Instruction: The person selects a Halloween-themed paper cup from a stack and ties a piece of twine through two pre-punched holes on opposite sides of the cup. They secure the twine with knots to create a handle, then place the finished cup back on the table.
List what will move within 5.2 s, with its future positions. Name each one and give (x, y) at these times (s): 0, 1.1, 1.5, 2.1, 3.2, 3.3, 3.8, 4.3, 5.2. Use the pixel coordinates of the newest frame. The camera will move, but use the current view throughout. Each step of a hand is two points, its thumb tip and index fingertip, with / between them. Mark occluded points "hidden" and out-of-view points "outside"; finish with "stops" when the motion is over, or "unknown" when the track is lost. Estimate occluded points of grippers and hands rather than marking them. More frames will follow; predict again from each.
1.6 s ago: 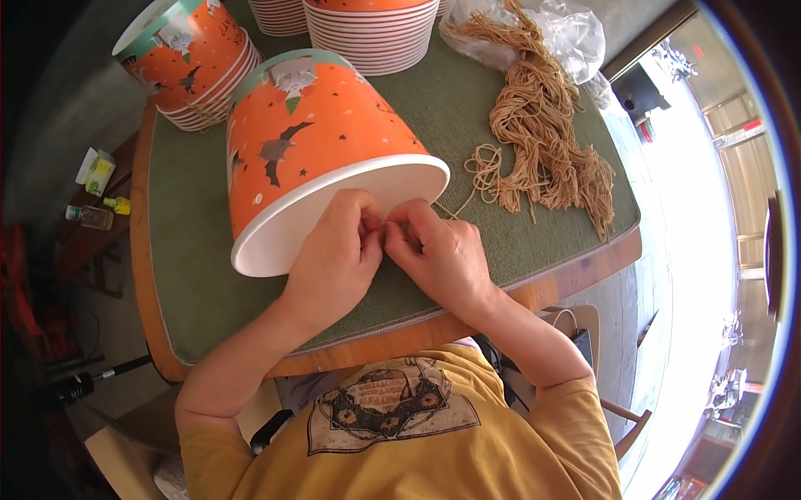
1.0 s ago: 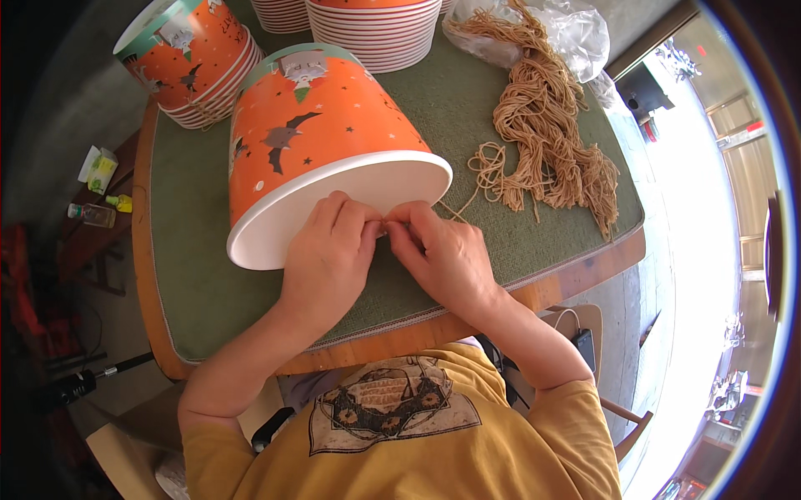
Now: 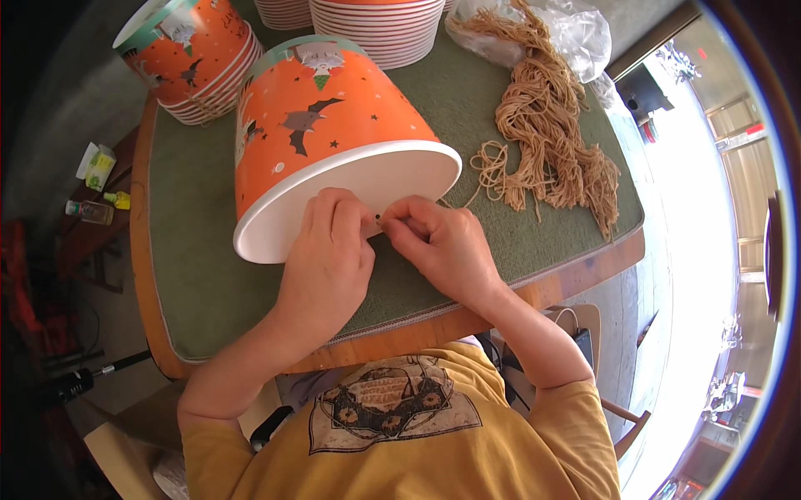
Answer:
orange Halloween paper cup: (333, 144) (319, 148) (318, 148) (315, 149) (316, 145) (314, 145) (316, 144) (310, 145) (307, 112)
piece of tan twine: (380, 222) (390, 231) (390, 239) (379, 244) (378, 238) (377, 239) (377, 235) (378, 231) (335, 193)
left hand: (358, 236)/(363, 218) (361, 232)/(361, 223) (361, 233)/(359, 224) (357, 237)/(357, 221) (357, 228)/(366, 212) (361, 230)/(366, 214) (366, 235)/(369, 214) (348, 249)/(351, 210) (340, 217)/(314, 197)
right hand: (393, 227)/(395, 225) (401, 245)/(409, 224) (397, 250)/(410, 243) (386, 263)/(402, 261) (400, 261)/(399, 250) (400, 260)/(400, 252) (399, 263)/(401, 255) (399, 253)/(389, 246) (375, 181)/(366, 170)

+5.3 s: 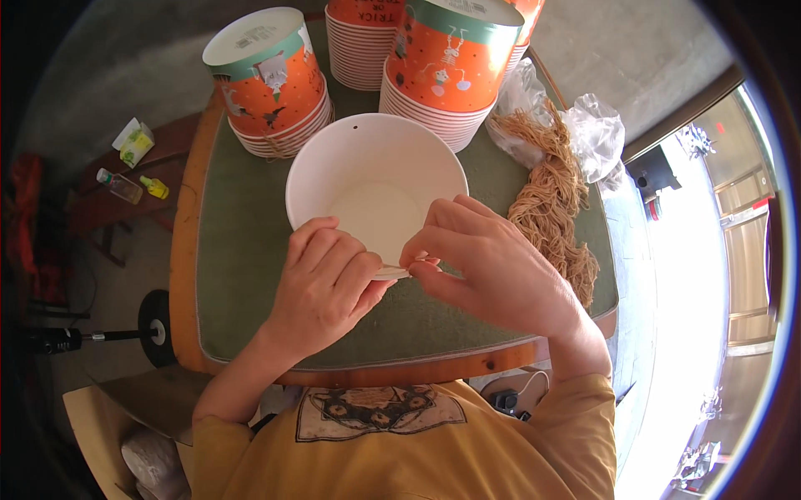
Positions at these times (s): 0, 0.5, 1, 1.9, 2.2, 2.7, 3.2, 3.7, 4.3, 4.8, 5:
orange Halloween paper cup: (377, 196) (376, 196) (377, 194) (375, 187) (374, 184) stops
piece of tan twine: (396, 271) (395, 270) (406, 260) (409, 266) (412, 260) (418, 262) (403, 257) (408, 260) (404, 256) (402, 249) (402, 258)
left hand: (384, 279)/(374, 265) (377, 279)/(375, 264) (374, 276)/(376, 264) (380, 274)/(395, 253) (391, 269)/(399, 260) (395, 266)/(402, 256) (393, 263)/(395, 253) (384, 262)/(393, 253) (377, 266)/(398, 251) (378, 257)/(396, 245) (374, 256)/(391, 248)
right hand: (425, 269)/(422, 261) (425, 278)/(421, 261) (427, 281)/(423, 258) (396, 286)/(423, 273) (401, 282)/(425, 269) (407, 278)/(430, 259) (425, 267)/(425, 255) (410, 271)/(426, 273) (400, 261)/(404, 259) (397, 257)/(397, 252) (402, 268)/(405, 266)

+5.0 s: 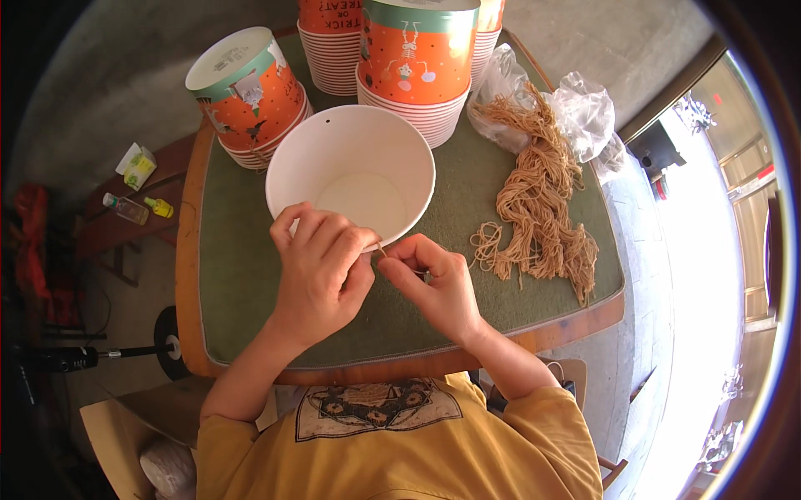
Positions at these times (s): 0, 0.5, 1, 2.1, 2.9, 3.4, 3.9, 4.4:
orange Halloween paper cup: (350, 179) (347, 175) (318, 175) (307, 170) (334, 173) (340, 178) stops
piece of tan twine: (383, 252) (384, 245) (334, 223) (401, 226) (343, 271) (383, 172) (386, 199) (399, 173)
left hand: (354, 252)/(368, 242) (350, 251)/(363, 240) (270, 200)/(281, 199) (220, 168)/(234, 159) (250, 185)/(265, 170) (247, 216)/(246, 191) (425, 247)/(427, 238) (395, 247)/(398, 260)
right hand: (385, 262)/(388, 260) (398, 249)/(399, 248) (380, 254)/(384, 248) (443, 228)/(428, 242) (375, 292)/(372, 301) (491, 176)/(458, 168) (473, 195)/(447, 195) (458, 174)/(442, 168)

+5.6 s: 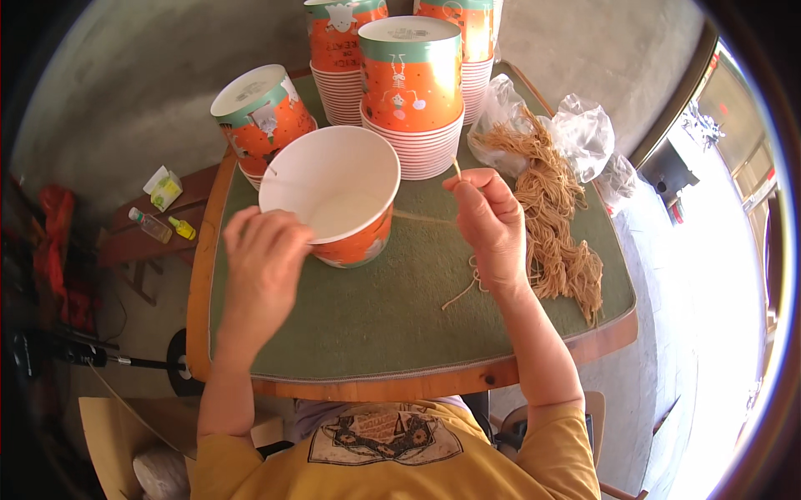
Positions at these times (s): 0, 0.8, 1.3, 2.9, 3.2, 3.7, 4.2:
orange Halloween paper cup: (332, 196) (312, 196) (312, 196) hidden (315, 203) stops
piece of tan twine: (432, 220) (379, 195) (377, 200) (378, 177) (378, 176) (378, 176) (367, 196)
left hand: (299, 245)/(304, 237) (353, 262)/(357, 250) (338, 267)/(345, 259) unknown
right hand: (459, 186)/(451, 190) (381, 271)/(382, 259) (366, 275)/(365, 265) (370, 255)/(379, 255) (365, 253)/(373, 252) (365, 253)/(376, 254) (359, 276)/(364, 275)

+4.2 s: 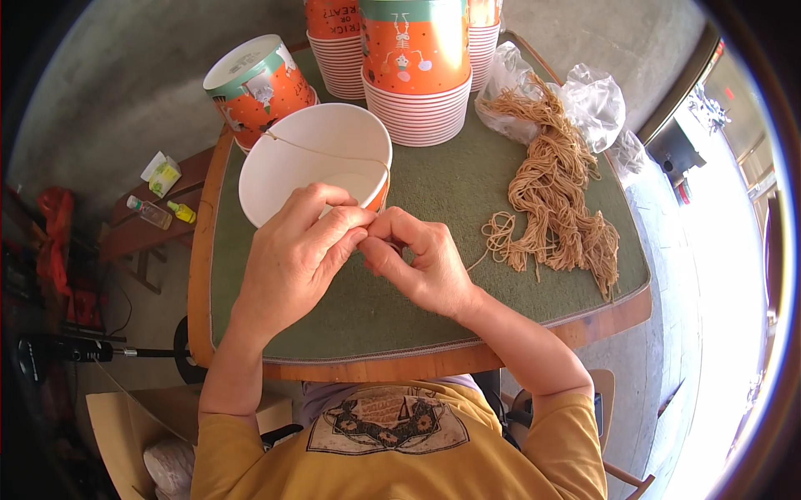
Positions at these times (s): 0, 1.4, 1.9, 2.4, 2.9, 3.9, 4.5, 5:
orange Halloween paper cup: (315, 167) (315, 166) (314, 167) (314, 171) (316, 170) (315, 170) (325, 193) (313, 205)
piece of tan twine: (373, 160) (338, 178) (339, 174) (344, 186) (345, 182) (359, 180) (376, 208) (343, 212)
left hand: (356, 230)/(363, 215) (352, 237)/(345, 239) (357, 238)/(348, 234) (345, 232)/(340, 219) (348, 224)/(343, 201) (347, 202)/(354, 204) (369, 246)/(366, 247) (347, 241)/(343, 241)
right hand: (365, 247)/(371, 246) (369, 243)/(371, 247) (370, 250)/(373, 243) (382, 225)/(390, 227) (375, 219)/(387, 218) (369, 217)/(380, 213) (400, 207)/(402, 234) (390, 224)/(397, 247)

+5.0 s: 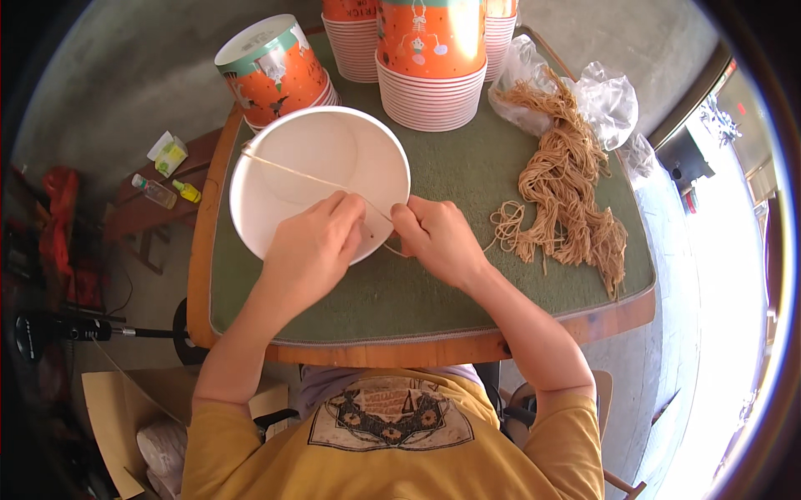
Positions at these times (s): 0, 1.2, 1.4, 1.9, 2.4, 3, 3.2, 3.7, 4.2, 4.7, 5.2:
orange Halloween paper cup: (320, 184) (317, 183) (324, 181) (333, 173) (329, 172) (332, 170) (332, 171) (336, 173) (323, 177) (332, 173) (314, 180)
piece of tan twine: (350, 192) (345, 252) (337, 256) (335, 238) (346, 224) (339, 227) (344, 233) (346, 250) stops
left hand: (353, 222)/(350, 221) (374, 223)/(379, 219) (379, 226)/(381, 217) (387, 229)/(383, 219) (391, 214)/(390, 215) (391, 211)/(392, 214) (391, 214)/(391, 214) (373, 224)/(379, 214) (528, 418)/(539, 407) (507, 453)/(514, 458) (414, 486)/outside
right hand: (398, 207)/(404, 231) (406, 254)/(408, 257) (382, 264)/(382, 258) (386, 214)/(373, 206) (397, 233)/(398, 214) (390, 237)/(395, 236) (393, 220)/(410, 219) (395, 208)/(400, 212) (387, 204)/(395, 208) (391, 205)/(400, 212) (385, 193)/(389, 189)

